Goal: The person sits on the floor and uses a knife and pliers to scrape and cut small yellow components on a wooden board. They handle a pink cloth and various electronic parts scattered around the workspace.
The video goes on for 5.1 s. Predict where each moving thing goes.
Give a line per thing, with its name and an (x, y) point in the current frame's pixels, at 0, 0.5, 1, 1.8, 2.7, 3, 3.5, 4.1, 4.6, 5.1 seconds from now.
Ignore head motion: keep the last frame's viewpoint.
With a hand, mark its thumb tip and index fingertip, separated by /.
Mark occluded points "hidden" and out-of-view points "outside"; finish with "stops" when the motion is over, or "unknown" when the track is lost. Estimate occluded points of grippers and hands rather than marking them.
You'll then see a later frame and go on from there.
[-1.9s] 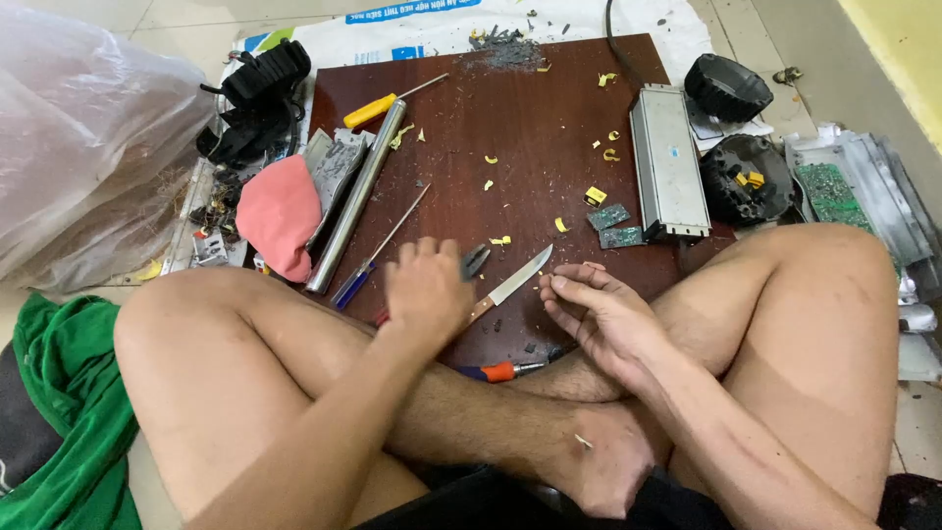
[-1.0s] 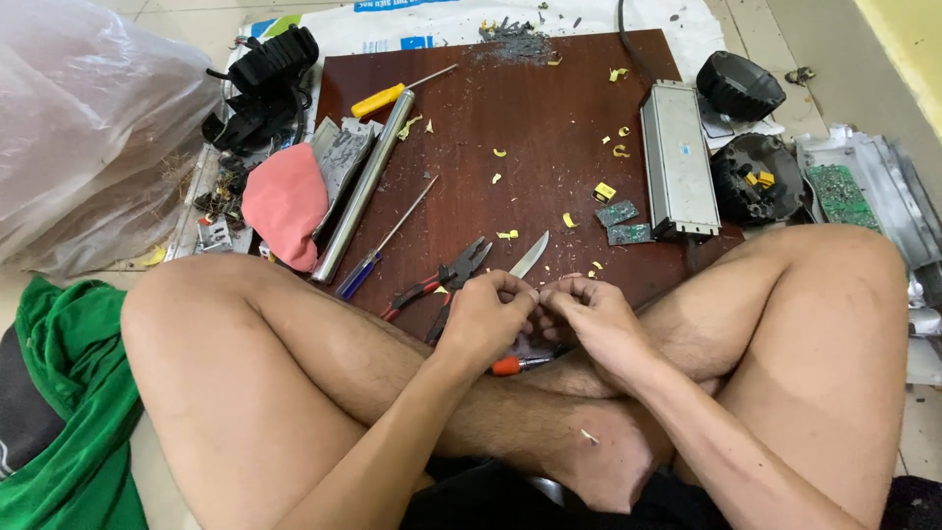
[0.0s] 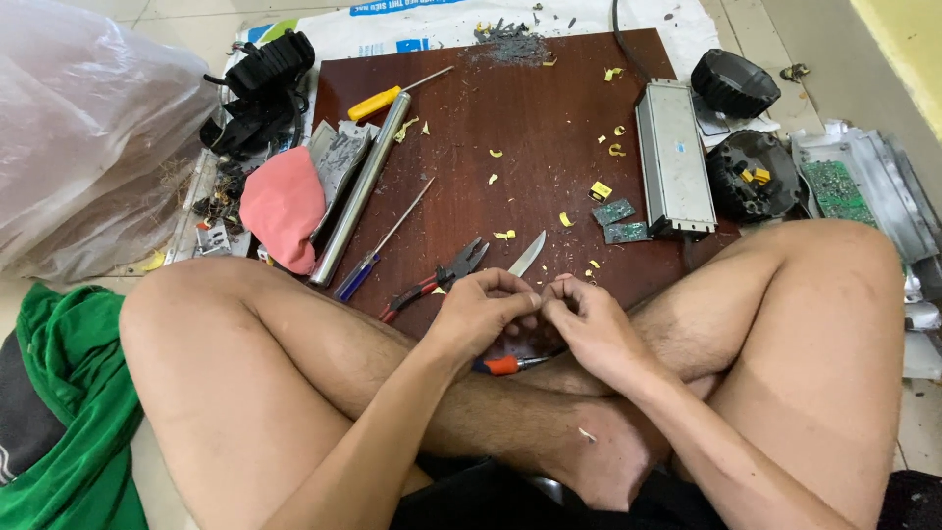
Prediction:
left hand: (541, 304)/(537, 298) (528, 288)/(531, 280) (528, 294)/(531, 285) (536, 298)/(538, 298) (537, 296)/(536, 285) (537, 299)/(536, 294) (536, 296)/(536, 295) (537, 299)/(541, 314) (528, 276)/(534, 295) (539, 295)/(536, 292)
right hand: (547, 305)/(537, 314) (542, 291)/(534, 296) (529, 301)/(532, 293) (540, 299)/(540, 299) (550, 285)/(542, 292) (540, 296)/(533, 300) (540, 298)/(538, 284) (538, 305)/(537, 294) (553, 287)/(546, 281) (545, 289)/(541, 284)

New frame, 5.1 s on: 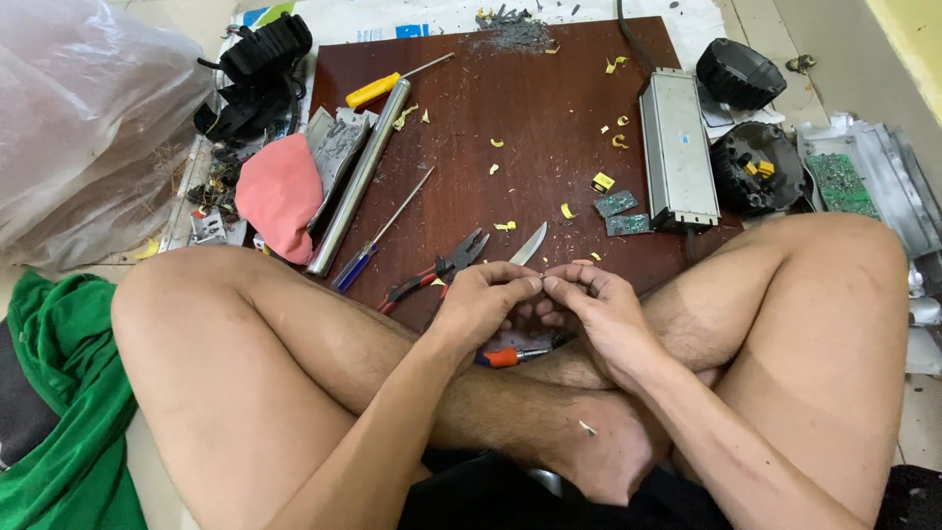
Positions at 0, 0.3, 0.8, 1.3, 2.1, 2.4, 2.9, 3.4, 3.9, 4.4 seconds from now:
small wire-wound component: (542, 278) (537, 280) (539, 280) (540, 276) (492, 261) hidden hidden hidden hidden hidden
small yellow-taped coil: hidden hidden hidden hidden hidden (596, 272) (568, 263) (540, 262) (533, 267) (536, 283)
left hand: (540, 288)/(537, 284) (538, 284)/(537, 291) (537, 290)/(538, 288) (537, 287)/(540, 274) (491, 261)/(489, 257) (441, 236)/(443, 229) (282, 158)/(291, 171) (470, 242)/(474, 224) (526, 277)/(527, 263) (533, 292)/(533, 278)
right hand: (546, 281)/(542, 276) (544, 287)/(542, 272) (545, 283)/(538, 279) (543, 283)/(536, 281) (592, 292)/(590, 263) (608, 270)/(614, 262) (558, 264)/(569, 258) (544, 268)/(542, 266) (545, 263)/(539, 266) (538, 281)/(536, 282)

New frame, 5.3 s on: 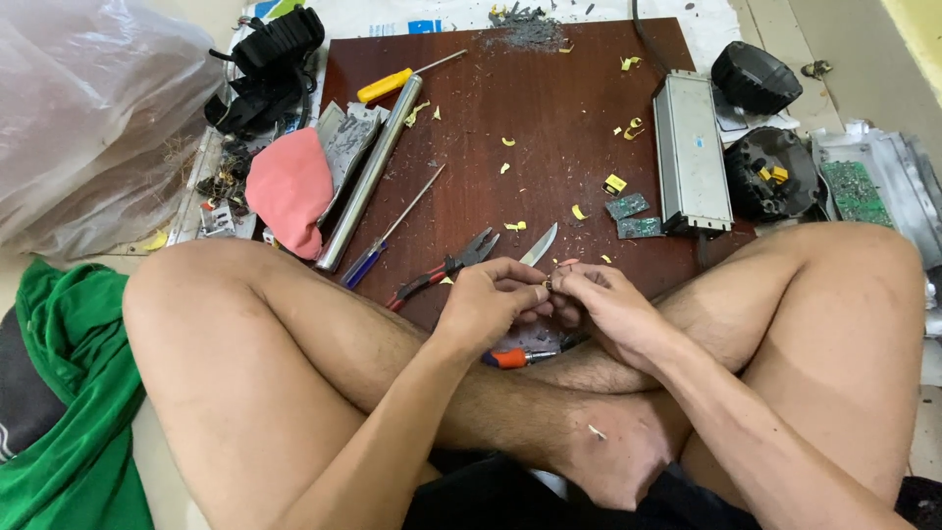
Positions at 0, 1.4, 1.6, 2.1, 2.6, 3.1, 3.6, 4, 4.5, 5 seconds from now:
red and black pliers: (452, 265) (452, 265) (452, 265) (452, 265) (452, 265) (450, 270) (483, 238) (505, 258) (517, 264) (511, 265)
small yellow-taped coil: (548, 283) (537, 274) (534, 274) (539, 277) (542, 281) (564, 257) (580, 244) stops
left hand: (546, 296)/(546, 280) (536, 273)/(542, 271) (530, 270)/(540, 268) (537, 274)/(537, 271) (540, 285)/(539, 278) (464, 300)/(433, 257) (468, 267)/(454, 249) (485, 283)/(484, 256) (491, 288)/(492, 263) (492, 291)/(487, 262)
right hand: (551, 284)/(551, 295) (570, 274)/(560, 284) (572, 278)/(564, 271) (549, 280)/(545, 271) (548, 284)/(543, 278) (574, 257)/(567, 249) (588, 247)/(583, 237) (589, 241)/(585, 238) (593, 244)/(589, 241) (589, 248)/(588, 251)

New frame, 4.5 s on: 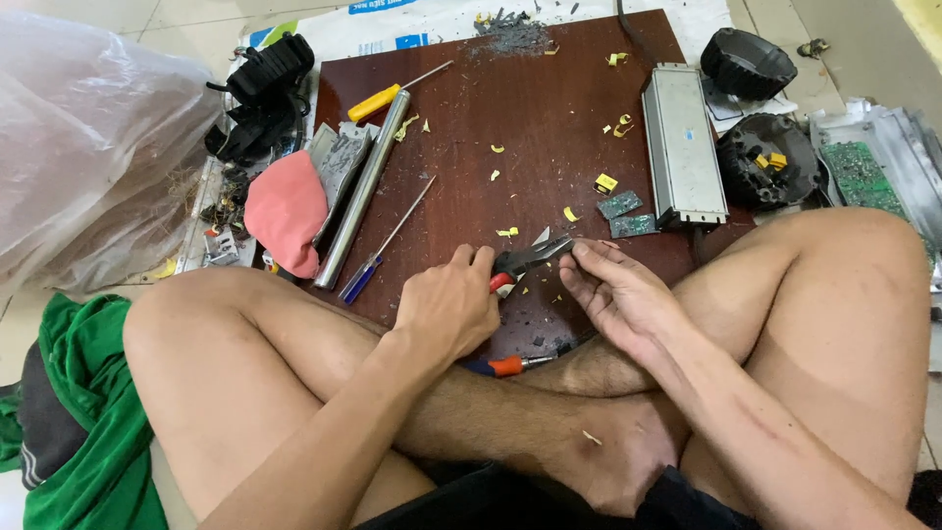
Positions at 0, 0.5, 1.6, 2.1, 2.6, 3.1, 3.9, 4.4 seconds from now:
red and black pliers: (503, 272) (499, 273) (565, 280) (581, 287) (545, 279) (514, 274) (435, 263) (435, 263)
wooden-handled knife: (500, 291) (500, 291) (500, 291) (500, 291) (500, 291) (500, 291) (506, 287) (525, 246)
small yellow-taped coil: (571, 243) (567, 245) (604, 234) (629, 241) (594, 230) (577, 244) stops
left hand: (480, 298)/(481, 273) (483, 301)/(477, 272) (538, 311)/(537, 323) (555, 301)/(545, 316) (535, 304)/(517, 303) (494, 297)/(488, 274) (512, 295)/(496, 278) (548, 226)/(543, 247)
right hand: (582, 246)/(579, 244) (577, 252)/(577, 255) (530, 254)/(525, 285) (510, 265)/(514, 299) (619, 217)/(585, 223) (582, 250)/(582, 243) (601, 255)/(588, 239) (593, 255)/(588, 240)

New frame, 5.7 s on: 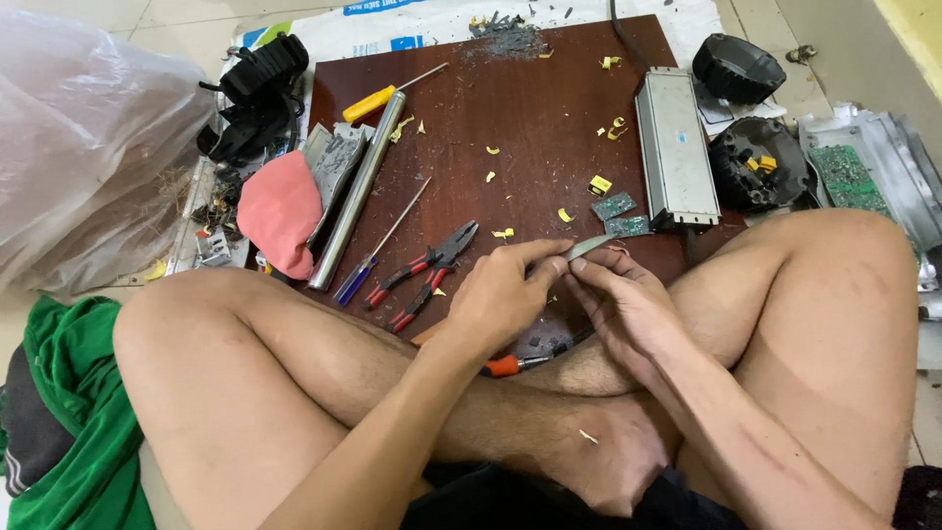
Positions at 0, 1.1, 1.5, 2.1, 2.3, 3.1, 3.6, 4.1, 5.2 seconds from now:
wooden-handled knife: (527, 275) (505, 242) (524, 260) (533, 259) (525, 256) (282, 228) (369, 197) (516, 272) (527, 275)
left hand: (557, 265)/(571, 245) (564, 256)/(550, 245) (555, 258)/(559, 252) (562, 265)/(555, 271) (559, 251)/(555, 262) (254, 181)/(279, 182) (424, 190)/(408, 176) (560, 259)/(572, 238) (560, 261)/(577, 247)
right hand: (573, 264)/(585, 254) (580, 262)/(587, 254) (580, 262)/(585, 255) (573, 269)/(561, 258) (572, 268)/(567, 260) (563, 267)/(557, 259) (571, 266)/(562, 253) (589, 258)/(582, 244) (583, 256)/(585, 252)

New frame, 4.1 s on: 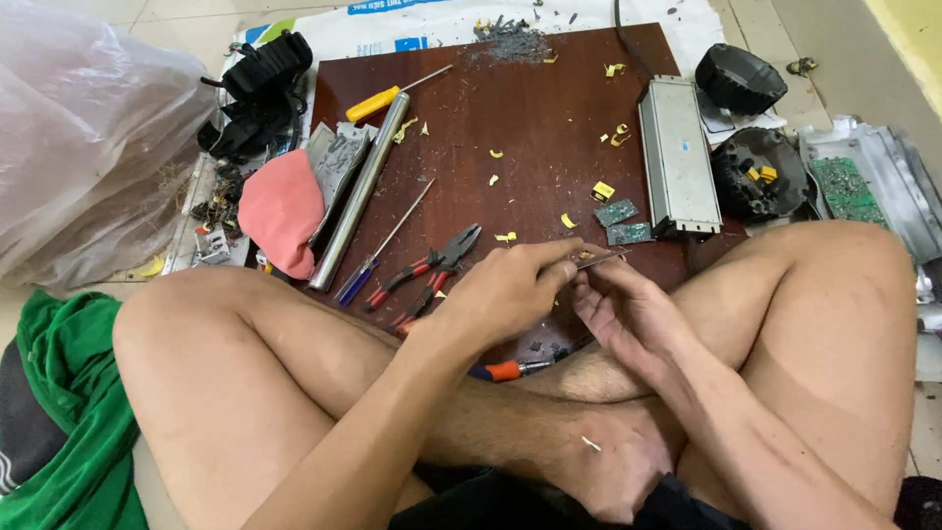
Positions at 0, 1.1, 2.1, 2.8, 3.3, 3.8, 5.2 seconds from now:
wooden-handled knife: (530, 280) (538, 282) (539, 284) (531, 252) (482, 276) (420, 338) (420, 338)
small yellow-taped coil: (583, 258) (582, 267) (585, 263) (584, 257) (582, 259) (571, 269) (574, 277)
left hand: (567, 266)/(578, 244) (566, 267)/(583, 254) (571, 266)/(586, 253) (553, 231)/(563, 224) (501, 275)/(496, 266) (561, 264)/(566, 260) (569, 279)/(575, 269)
right hand: (593, 265)/(586, 251) (588, 263)/(590, 259) (584, 260)/(591, 256) (587, 263)/(590, 254) (587, 264)/(585, 255) (579, 272)/(578, 265) (570, 283)/(569, 270)

